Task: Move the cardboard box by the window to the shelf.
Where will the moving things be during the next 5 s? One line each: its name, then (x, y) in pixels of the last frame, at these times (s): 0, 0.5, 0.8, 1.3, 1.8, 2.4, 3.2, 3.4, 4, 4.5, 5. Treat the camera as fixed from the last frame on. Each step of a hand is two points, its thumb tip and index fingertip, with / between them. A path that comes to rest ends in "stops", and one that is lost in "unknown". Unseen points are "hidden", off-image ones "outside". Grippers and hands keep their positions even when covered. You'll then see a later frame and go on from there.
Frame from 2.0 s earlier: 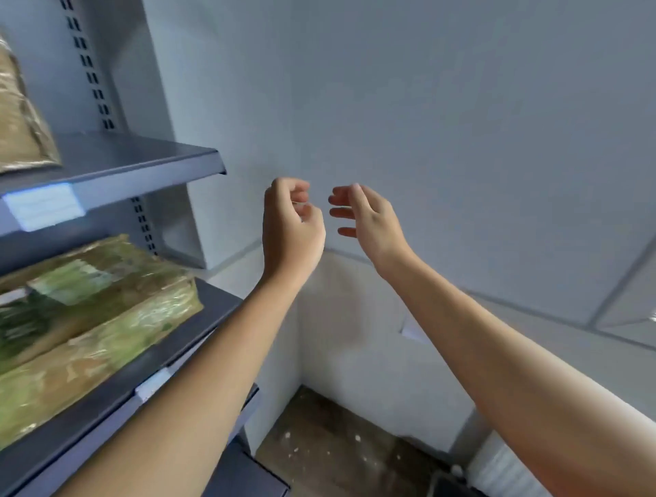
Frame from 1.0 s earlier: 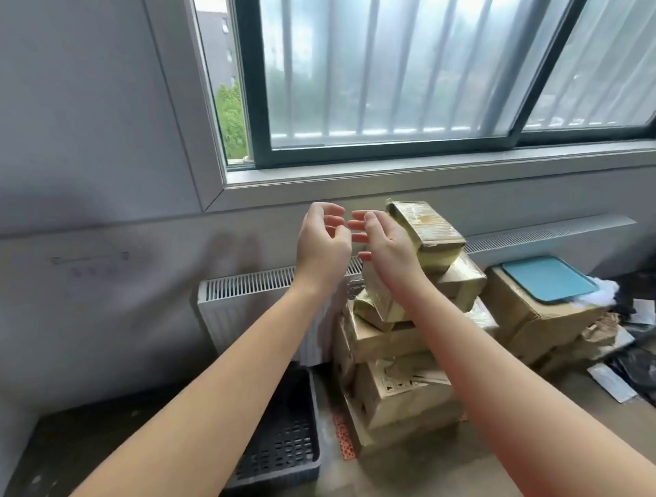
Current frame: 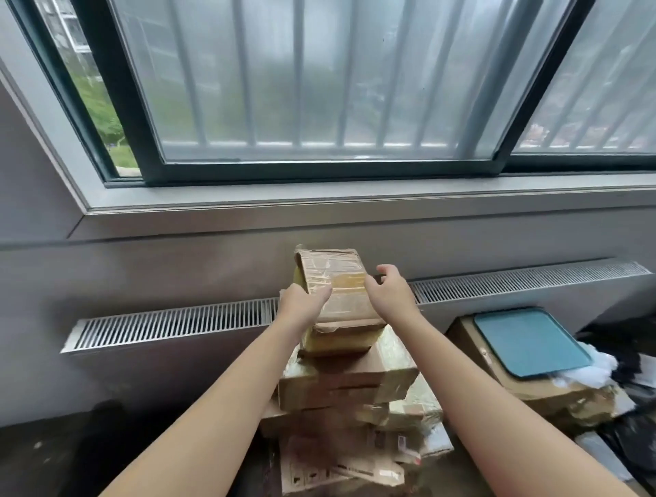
small yellow-taped cardboard box: (338, 300) (327, 298) (307, 277) (301, 269) (299, 258) (302, 258) (291, 247) (264, 245) (22, 253) outside hidden
left hand: (330, 282)/(302, 288) (302, 314)/(301, 305) (268, 309)/(272, 295) (263, 306)/(255, 266) (300, 255)/(290, 266) (262, 271)/(279, 268) (282, 251)/(263, 238) (271, 264)/(238, 239) (10, 273)/outside outside unknown
right hand: (366, 276)/(377, 266) (367, 277)/(359, 283) (347, 261)/(350, 250) (337, 258)/(330, 270) (329, 255)/(322, 248) (337, 248)/(335, 247) (330, 240)/(329, 231) (301, 232)/(302, 222) (53, 310)/(73, 214) outside unknown

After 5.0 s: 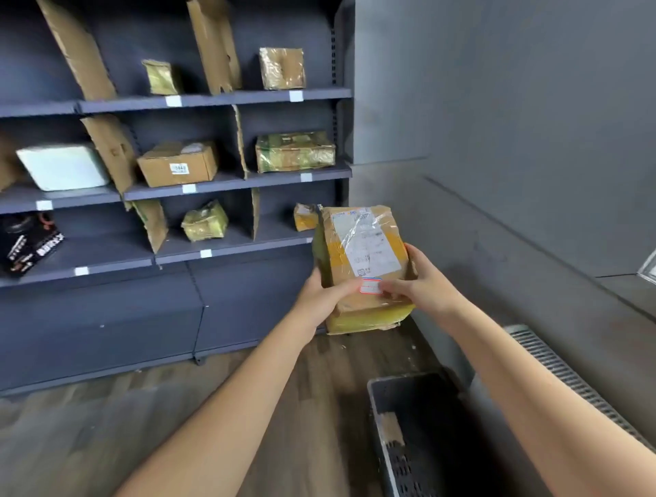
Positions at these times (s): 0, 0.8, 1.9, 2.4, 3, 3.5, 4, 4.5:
small yellow-taped cardboard box: (362, 267) (137, 301) outside outside outside outside outside outside
left hand: (364, 279)/(345, 261) (108, 304)/(108, 297) outside outside outside outside outside outside
right hand: (374, 286)/(389, 244) (119, 303)/(154, 273) outside/(1, 267) outside outside outside outside outside

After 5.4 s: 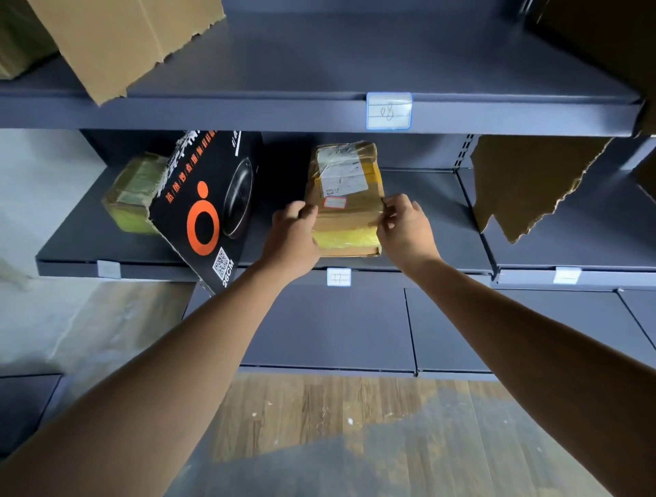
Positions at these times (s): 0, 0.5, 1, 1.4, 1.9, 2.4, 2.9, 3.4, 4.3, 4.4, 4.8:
left hand: (305, 233)/(313, 201) (309, 231)/(311, 184) (423, 255)/(412, 204) outside unknown
right hand: (386, 219)/(384, 202) (378, 222)/(384, 179) (480, 221)/(475, 211) outside unknown

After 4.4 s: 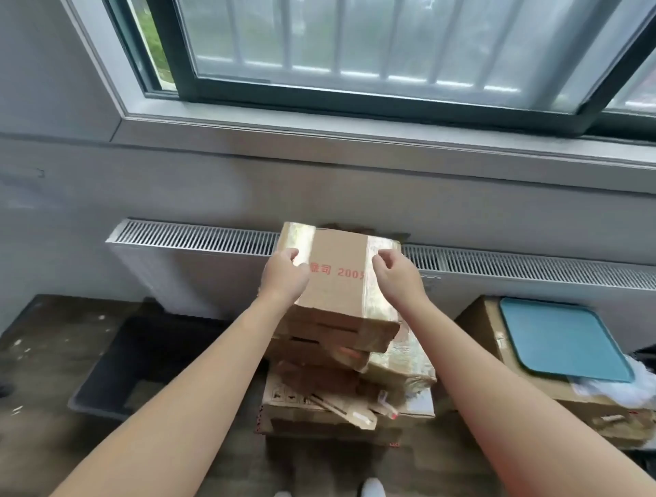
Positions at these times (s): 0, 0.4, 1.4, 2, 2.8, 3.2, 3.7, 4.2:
larger taped cardboard box with red print: (337, 284) (327, 285) (316, 280) (279, 245) (228, 228) (260, 227) (263, 211) (252, 205)
left hand: (304, 265)/(296, 248) (355, 270)/(347, 256) (393, 260)/(359, 243) (327, 249)/(276, 222) (164, 234)/(179, 234) (177, 237)/(203, 236) (183, 234)/(217, 229) (118, 212)/(131, 203)
right hand: (377, 258)/(377, 255) (402, 261)/(396, 270) (394, 259)/(376, 277) (336, 210)/(330, 231) (266, 199)/(261, 196) (310, 197)/(335, 190) (323, 192)/(323, 206) (299, 197)/(298, 197)

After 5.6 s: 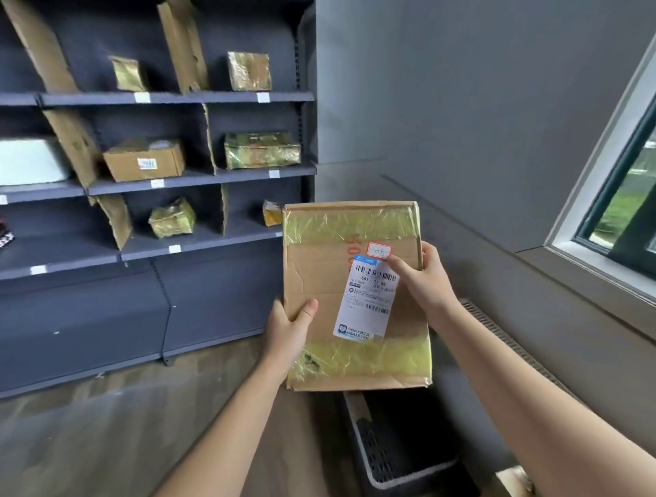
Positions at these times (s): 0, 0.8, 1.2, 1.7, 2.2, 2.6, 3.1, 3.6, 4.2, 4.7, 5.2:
larger taped cardboard box with red print: (356, 296) (108, 240) (62, 230) (14, 200) outside outside outside outside outside outside outside
left hand: (313, 298)/(296, 296) (85, 244)/(81, 250) (34, 231)/(32, 239) outside outside outside outside outside outside outside outside
right hand: (384, 255)/(405, 242) (149, 205)/(175, 205) (94, 200)/(121, 203) (49, 177)/(74, 181) outside outside outside outside outside outside outside

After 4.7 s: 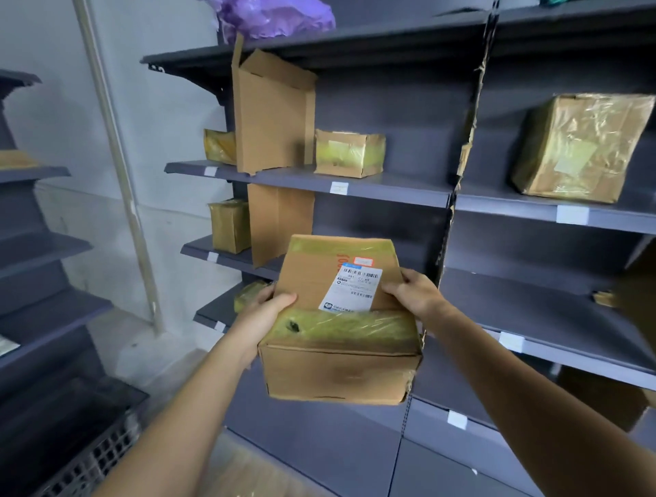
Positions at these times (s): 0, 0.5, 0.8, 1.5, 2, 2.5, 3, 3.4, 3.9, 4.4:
larger taped cardboard box with red print: (341, 318) (332, 271) (327, 258) (321, 233) (320, 232) (322, 235) hidden hidden hidden hidden
left hand: (297, 293)/(292, 284) (310, 280)/(302, 238) (306, 260)/(301, 233) (311, 237)/(314, 224) (314, 241)/(321, 223) (378, 268)/(391, 250) outside unknown
right hand: (379, 282)/(379, 276) (362, 259)/(362, 254) (361, 246)/(362, 245) (342, 240)/(359, 234) (351, 238)/(365, 237) (404, 253)/(416, 254) outside unknown

